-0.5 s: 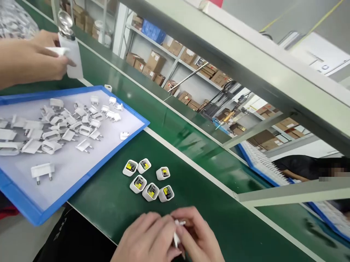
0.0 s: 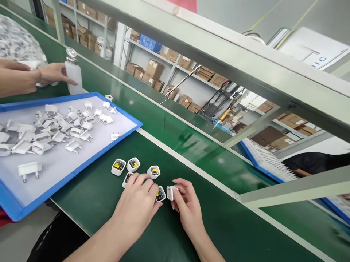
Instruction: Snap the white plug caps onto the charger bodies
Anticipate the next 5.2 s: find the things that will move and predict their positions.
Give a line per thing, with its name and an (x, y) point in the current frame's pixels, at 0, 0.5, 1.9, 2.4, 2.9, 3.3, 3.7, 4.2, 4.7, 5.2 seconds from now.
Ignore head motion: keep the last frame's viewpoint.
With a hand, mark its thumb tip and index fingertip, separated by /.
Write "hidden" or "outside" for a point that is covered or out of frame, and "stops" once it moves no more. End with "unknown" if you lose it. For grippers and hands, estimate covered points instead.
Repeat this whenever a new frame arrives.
white charger body with yellow circuit: (160, 194) (165, 202) (169, 207) hidden hidden hidden hidden hidden hidden hidden
white charger body with yellow circuit: (154, 172) (154, 172) (154, 172) (154, 172) (154, 172) (155, 172) (156, 171) (161, 176) (158, 179) (158, 180)
white two-pin plug cap: (170, 193) (170, 201) (175, 203) hidden hidden hidden hidden hidden hidden hidden
white two-pin plug cap: (30, 170) (30, 170) (30, 170) (57, 168) (86, 166) (159, 175) (167, 167) (164, 171) (162, 175) (161, 176)
left hand: (157, 197)/(157, 195) (163, 201)/(161, 207) (168, 210)/(167, 203) (57, 162)/(62, 152) (73, 168)/(89, 164) (148, 176)/(161, 172) (155, 176)/(153, 173) (163, 180)/(157, 177) (158, 180)/(156, 179) (156, 179)/(155, 179)
right hand: (174, 187)/(173, 184) (166, 200)/(168, 202) (173, 202)/(170, 202) unknown

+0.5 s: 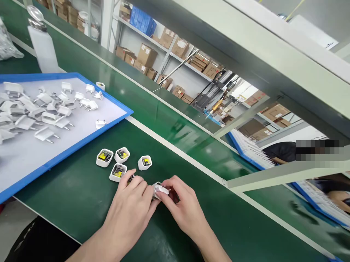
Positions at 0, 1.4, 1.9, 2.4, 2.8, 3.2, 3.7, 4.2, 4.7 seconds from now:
white charger body with yellow circuit: (145, 162) (145, 162) (145, 162) (145, 162) (147, 162) (148, 161) (153, 165) (151, 169) (151, 170)
white two-pin plug cap: outside outside (24, 159) (61, 156) (151, 165) (160, 156) (156, 161) (155, 165) (154, 166)
left hand: (155, 191)/(153, 198) (161, 200)/(160, 193) (18, 152)/(28, 140) (39, 159)/(64, 154) (138, 166)/(154, 162) (147, 166)/(145, 162) (155, 170)/(149, 167) (150, 170)/(148, 169) (148, 169)/(147, 169)

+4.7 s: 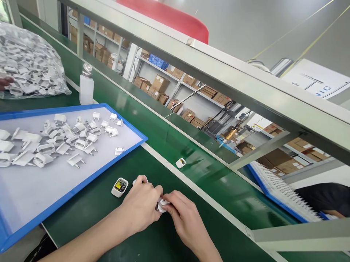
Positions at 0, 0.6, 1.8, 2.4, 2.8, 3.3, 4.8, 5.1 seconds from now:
white charger body with yellow circuit: (160, 207) (161, 205) (159, 205) (164, 213) outside outside hidden hidden
white two-pin plug cap: (164, 204) (164, 201) (162, 201) (167, 211) outside outside hidden hidden
white two-pin plug cap: hidden hidden hidden hidden hidden hidden (128, 207) (192, 222)
left hand: (157, 206)/(156, 206) (158, 205)/(156, 204) (156, 203)/(156, 204) (169, 216)/(161, 207) (158, 218)/(159, 213) (159, 206)/(158, 210) (132, 214)/(120, 194) (182, 228)/(184, 211)
right hand: (167, 202)/(162, 207) (167, 201)/(162, 205) (165, 201)/(159, 204) (171, 210)/(169, 212) outside (232, 208)/(240, 206) (179, 221)/(179, 198) (190, 230)/(185, 212)

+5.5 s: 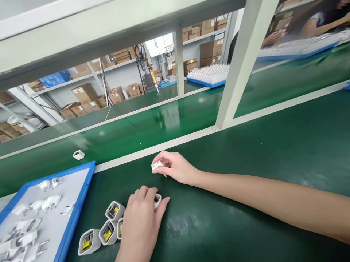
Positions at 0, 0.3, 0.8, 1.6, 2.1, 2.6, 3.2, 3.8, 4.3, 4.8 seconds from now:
white charger body with yellow circuit: (156, 200) (166, 204) (173, 188) (172, 185) (174, 185) (173, 193) (174, 190) (187, 198) (188, 202) (256, 130)
white two-pin plug cap: (157, 166) (158, 166) (161, 172) (154, 182) (153, 182) (158, 188) (162, 196) (174, 206) (173, 203) (252, 133)
left hand: (162, 197)/(158, 192) (173, 199)/(168, 193) (162, 191)/(161, 186) (156, 187)/(156, 178) (156, 187)/(160, 181) (158, 193)/(159, 186) (163, 198)/(166, 188) (181, 211)/(180, 205) (181, 208)/(179, 207) (177, 207)/(176, 196)
right hand: (152, 171)/(155, 165) (153, 172)/(151, 156) (161, 175)/(157, 173) (155, 182)/(154, 181) (154, 180)/(154, 180) (159, 184)/(156, 189) (163, 190)/(160, 196) (172, 212)/(179, 206) (168, 210)/(180, 209) (243, 128)/(260, 128)

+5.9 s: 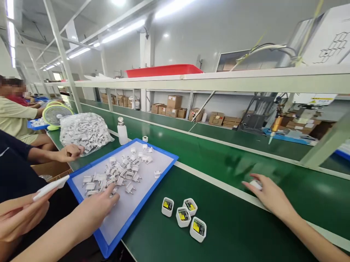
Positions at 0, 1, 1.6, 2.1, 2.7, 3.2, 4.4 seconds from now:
white charger body with yellow circuit: (256, 185) outside outside outside outside (269, 261) (253, 248)
white two-pin plug cap: hidden hidden (277, 252) (298, 248) outside outside outside
right hand: (244, 180)/(247, 180) outside/(239, 251) (270, 253)/(261, 239) (289, 246)/(281, 231) outside outside outside

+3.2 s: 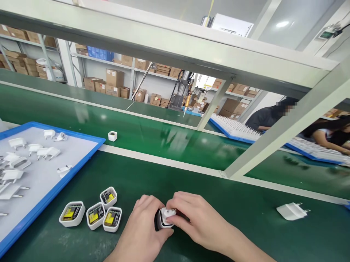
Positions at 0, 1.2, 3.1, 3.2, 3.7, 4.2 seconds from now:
white charger body with yellow circuit: (113, 136) (113, 136) (113, 136) (113, 136) (167, 148) (161, 172)
white two-pin plug cap: hidden hidden hidden hidden outside (148, 199)
left hand: (164, 227)/(164, 220) (164, 225)/(161, 220) outside outside/(0, 217) outside (147, 190)/(151, 192)
right hand: (167, 214)/(170, 217) (167, 212)/(169, 219) (217, 180)/(221, 172) (188, 168)/(189, 161) (170, 146)/(166, 148) (159, 180)/(158, 164)

